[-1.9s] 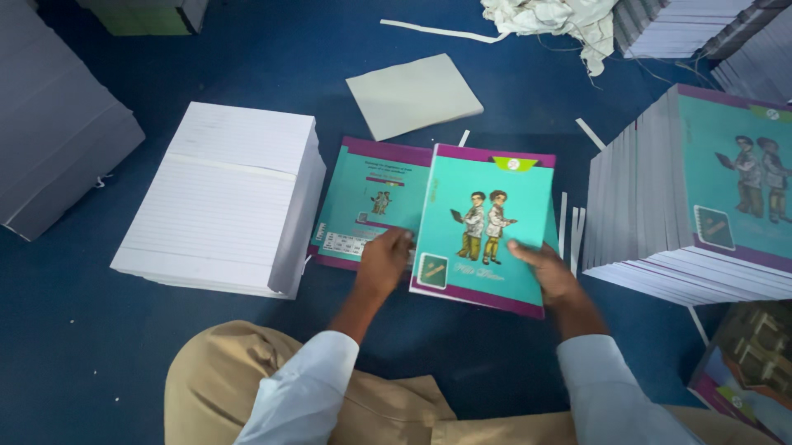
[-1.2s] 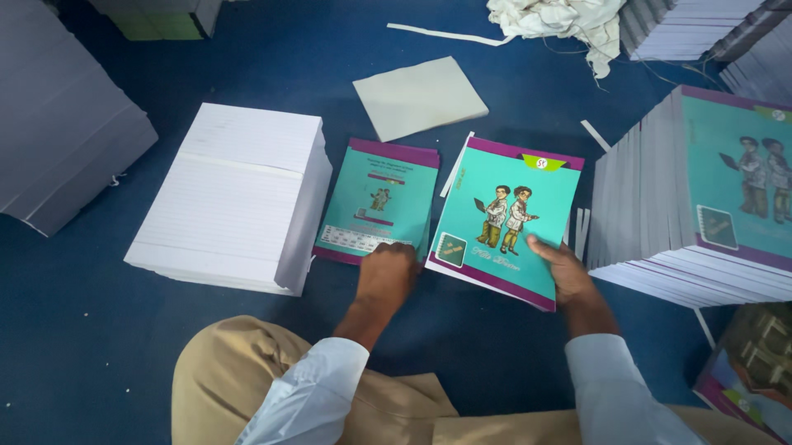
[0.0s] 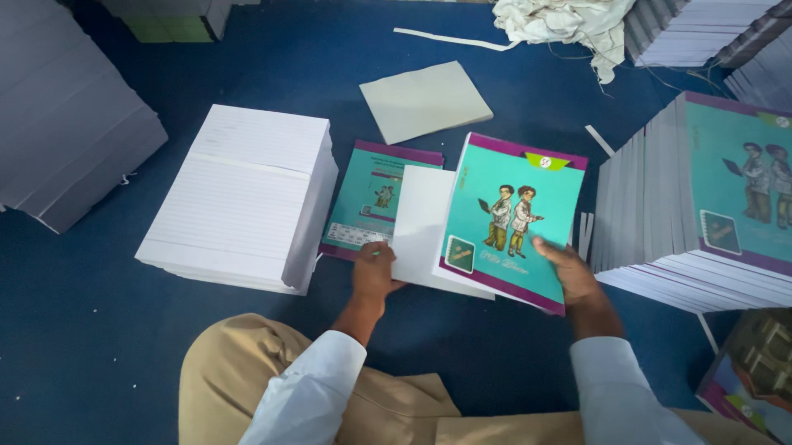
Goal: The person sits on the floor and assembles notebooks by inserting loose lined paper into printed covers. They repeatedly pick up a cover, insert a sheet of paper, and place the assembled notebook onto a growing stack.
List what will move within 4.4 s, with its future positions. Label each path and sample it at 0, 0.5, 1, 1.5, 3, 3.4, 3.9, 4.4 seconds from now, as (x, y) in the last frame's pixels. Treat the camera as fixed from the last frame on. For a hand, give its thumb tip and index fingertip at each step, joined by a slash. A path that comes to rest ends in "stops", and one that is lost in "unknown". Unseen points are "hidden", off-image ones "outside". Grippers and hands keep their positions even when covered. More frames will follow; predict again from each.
teal notebook with lined pages: (514, 220) (488, 239) (479, 244) (466, 249) (459, 248) (456, 249) (454, 248) (456, 234)
teal back cover with white inside: (429, 230) (420, 243) (414, 247) (402, 253) hidden hidden hidden hidden
left hand: (393, 246)/(390, 237) (410, 261)/(411, 247) (407, 237)/(416, 229) (401, 234)/(415, 231) (406, 232)/(418, 232) (419, 243)/(422, 233) (418, 245)/(416, 228) (417, 239)/(415, 220)
right hand: (533, 242)/(526, 234) (508, 249)/(514, 245) (501, 254)/(506, 250) (488, 258)/(493, 252) (481, 253)/(488, 252) (478, 253)/(484, 254) (477, 253)/(484, 256) (486, 245)/(491, 248)

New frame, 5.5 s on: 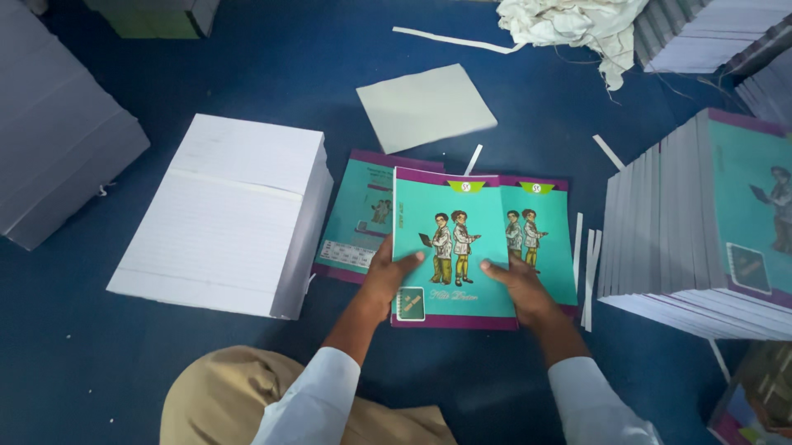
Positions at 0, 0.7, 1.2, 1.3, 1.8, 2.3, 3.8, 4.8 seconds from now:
clear plastic sheet: (426, 108) (426, 108) (426, 108) (426, 108) (426, 108) (425, 105) (486, 91) (463, 256)
right hand: (481, 262)/(483, 252) (515, 216)/(517, 216) (469, 143)/(495, 128) (462, 139)/(489, 120) (446, 118)/(495, 102) (443, 126)/(475, 124) (525, 76)/(523, 53) (489, 238)/(512, 202)

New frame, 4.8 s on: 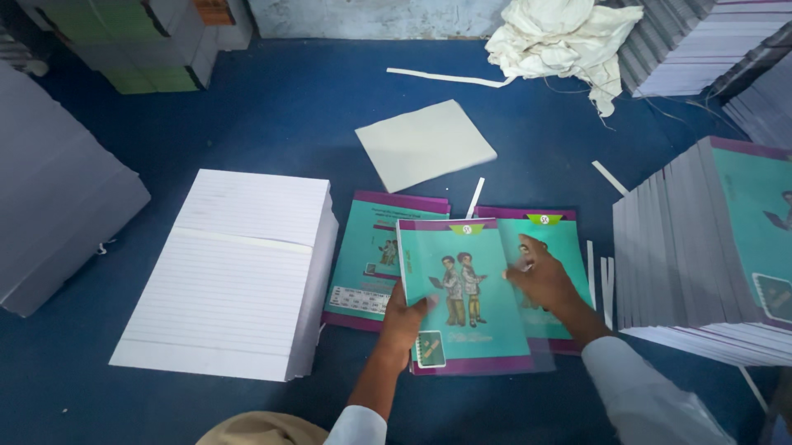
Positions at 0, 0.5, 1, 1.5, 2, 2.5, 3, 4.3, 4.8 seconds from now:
clear plastic sheet: (476, 294) (469, 293) (465, 292) stops
left hand: (436, 297)/(424, 275) (409, 278)/(415, 275) (405, 276)/(414, 276) (408, 279)/(413, 279) (429, 294)/(419, 274) stops
right hand: (502, 273)/(521, 235) (495, 272)/(511, 233) (490, 273)/(503, 233) (486, 274)/(500, 234) (470, 263)/(472, 235) (439, 271)/(413, 234) (438, 273)/(409, 254) (512, 342)/(525, 333) (513, 334)/(521, 329)

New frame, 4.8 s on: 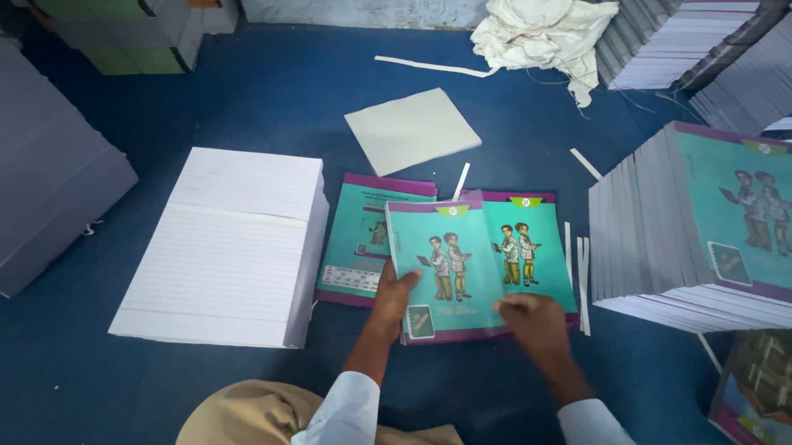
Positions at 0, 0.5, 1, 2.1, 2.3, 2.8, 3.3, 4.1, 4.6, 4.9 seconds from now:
teal notebook with lined pages: (445, 268) (446, 268) (447, 269) (463, 267) (468, 267) (482, 259) (486, 274) (481, 238) stops
clear plastic sheet: (448, 266) (448, 267) (448, 267) (463, 267) (468, 267) (482, 259) (486, 274) (481, 241) stops
left hand: (419, 269)/(410, 250) (419, 270)/(411, 250) (419, 271)/(410, 252) (437, 273)/(428, 260) (432, 264)/(431, 250) (383, 246)/(409, 239) (357, 224)/(413, 242) (404, 251)/(403, 227) (416, 247)/(400, 217) (414, 247)/(402, 218)
right hand: (497, 306)/(504, 303) (493, 304)/(492, 297) (497, 305)/(510, 296) (496, 308)/(489, 306) (506, 302)/(502, 302) (532, 286)/(528, 281) (565, 288)/(543, 277) (537, 262)/(537, 251) (541, 264)/(540, 241) (544, 260)/(545, 239)

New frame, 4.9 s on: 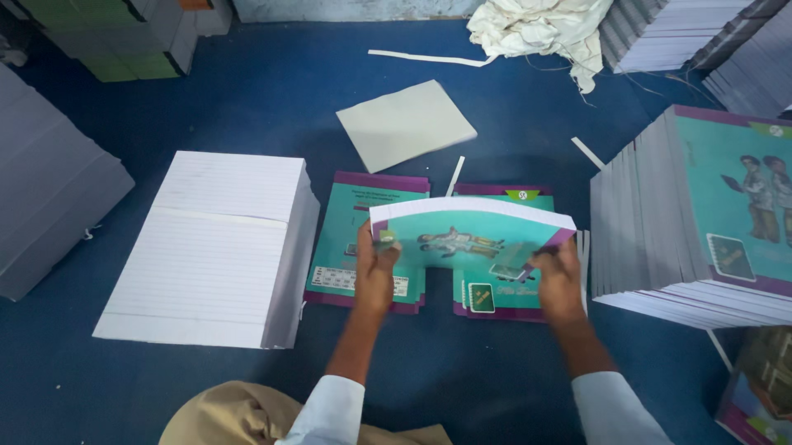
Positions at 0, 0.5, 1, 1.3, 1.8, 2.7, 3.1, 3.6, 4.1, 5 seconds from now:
teal notebook with lined pages: (469, 237) (470, 242) (469, 241) (469, 241) (463, 240) (454, 226) (451, 213) (471, 225) stops
clear plastic sheet: (469, 240) (470, 244) (469, 243) (469, 243) (463, 243) (454, 226) (451, 213) (471, 227) stops
left hand: (398, 246)/(386, 216) (404, 247)/(388, 224) (402, 242)/(386, 216) (403, 244)/(384, 213) (402, 243)/(389, 218) (397, 234)/(360, 208) (412, 232)/(407, 214) stops
right hand: (535, 256)/(536, 234) (517, 255)/(526, 239) (514, 252)/(522, 237) (528, 245)/(541, 223) (438, 235)/(450, 175) (472, 221)/(471, 205) (498, 222)/(496, 202) (495, 243)/(500, 224) (487, 246)/(502, 226) (487, 248)/(497, 223)

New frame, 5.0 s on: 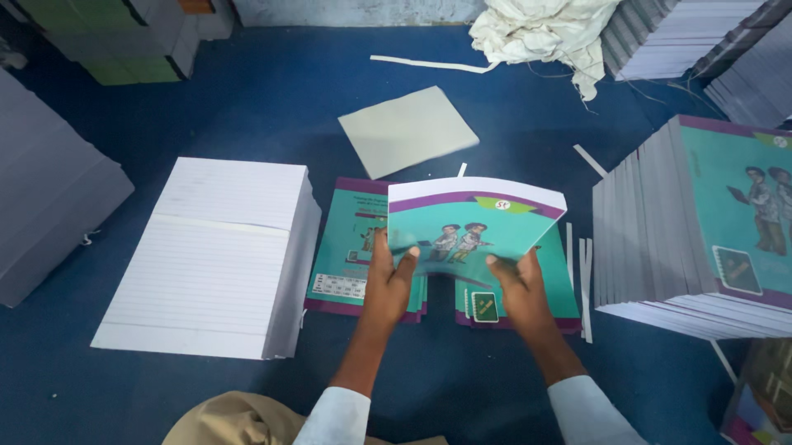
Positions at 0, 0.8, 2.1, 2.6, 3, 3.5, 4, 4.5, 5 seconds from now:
teal notebook with lined pages: (470, 234) (488, 221) outside outside outside (791, 209) (791, 208) (786, 208) (785, 209)
clear plastic sheet: (470, 236) (488, 221) outside outside outside (791, 209) (791, 208) (786, 208) (785, 209)
left hand: (415, 247)/(405, 224) (437, 230)/(426, 212) (760, 162)/(732, 168) (737, 179)/(699, 180) (734, 181)/(694, 182) (733, 181)/(694, 181) (744, 182)/(702, 170) (733, 190)/(691, 191) (735, 190)/(693, 192)
right hand: (490, 258)/(500, 232) (529, 248)/(528, 225) outside outside outside outside outside outside outside

